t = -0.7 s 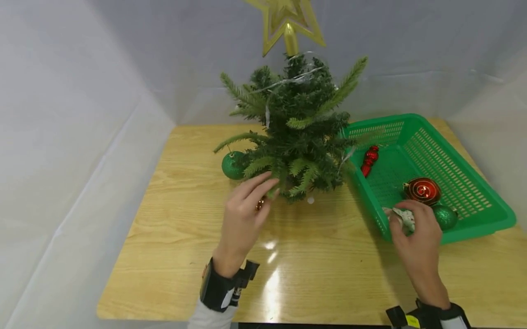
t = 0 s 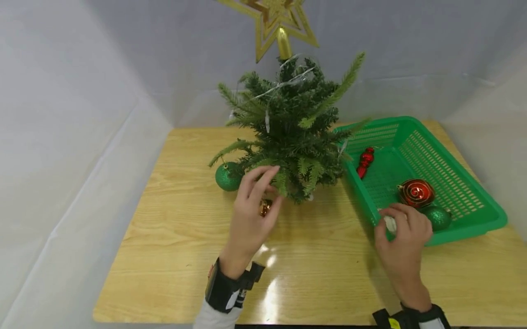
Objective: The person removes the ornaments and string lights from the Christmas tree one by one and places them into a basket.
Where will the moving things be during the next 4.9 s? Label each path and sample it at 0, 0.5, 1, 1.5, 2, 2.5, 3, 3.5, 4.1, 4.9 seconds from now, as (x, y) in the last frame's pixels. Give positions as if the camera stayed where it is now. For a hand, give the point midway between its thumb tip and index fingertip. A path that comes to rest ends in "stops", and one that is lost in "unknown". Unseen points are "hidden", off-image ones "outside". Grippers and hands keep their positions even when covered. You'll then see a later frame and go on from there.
small gold bauble: (266, 207) (266, 207) (261, 214) (259, 220) (262, 202) (246, 221) (263, 233) (257, 243) (295, 254) (345, 258)
left hand: (272, 182) (225, 141) (236, 147) (236, 150) (236, 152) (236, 153) (235, 154) (235, 157) (235, 160) (234, 163)
right hand: (368, 215) (267, 209) (260, 197) (257, 197) (262, 188) (240, 204) (262, 208) (273, 217) (295, 231) (332, 233)

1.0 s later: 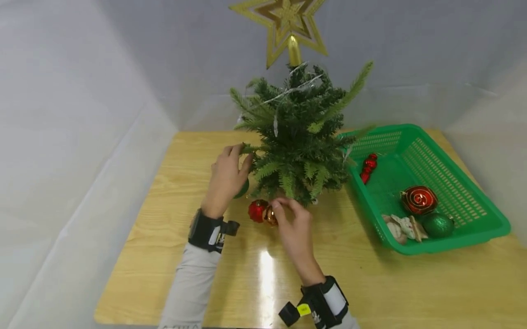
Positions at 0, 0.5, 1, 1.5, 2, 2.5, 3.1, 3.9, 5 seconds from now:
small gold bauble: (271, 216) (270, 221) (273, 204) (256, 222) (273, 234) (267, 244) (301, 257) (351, 261) (405, 199)
left hand: (242, 150) (242, 153) (241, 156) (242, 156) (241, 158) (241, 160) (241, 163) (239, 166) (239, 173)
right hand: (266, 201) (264, 200) (268, 191) (247, 207) (268, 211) (279, 220) (299, 234) (336, 237) (382, 195)

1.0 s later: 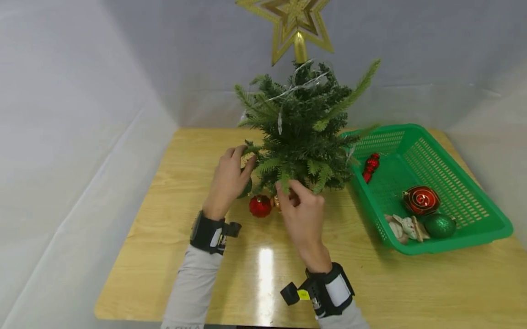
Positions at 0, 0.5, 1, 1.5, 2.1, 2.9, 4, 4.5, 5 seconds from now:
small gold bauble: (278, 202) (261, 220) (277, 232) (271, 242) (303, 256) (354, 261) (408, 199) (386, 198) (379, 188)
left hand: (244, 153) (244, 153) (244, 155) (243, 157) (243, 160) (242, 164) (241, 171) (241, 171) (243, 175)
right hand: (271, 189) (249, 204) (270, 209) (281, 218) (300, 233) (338, 236) (384, 195) (381, 201) (371, 199)

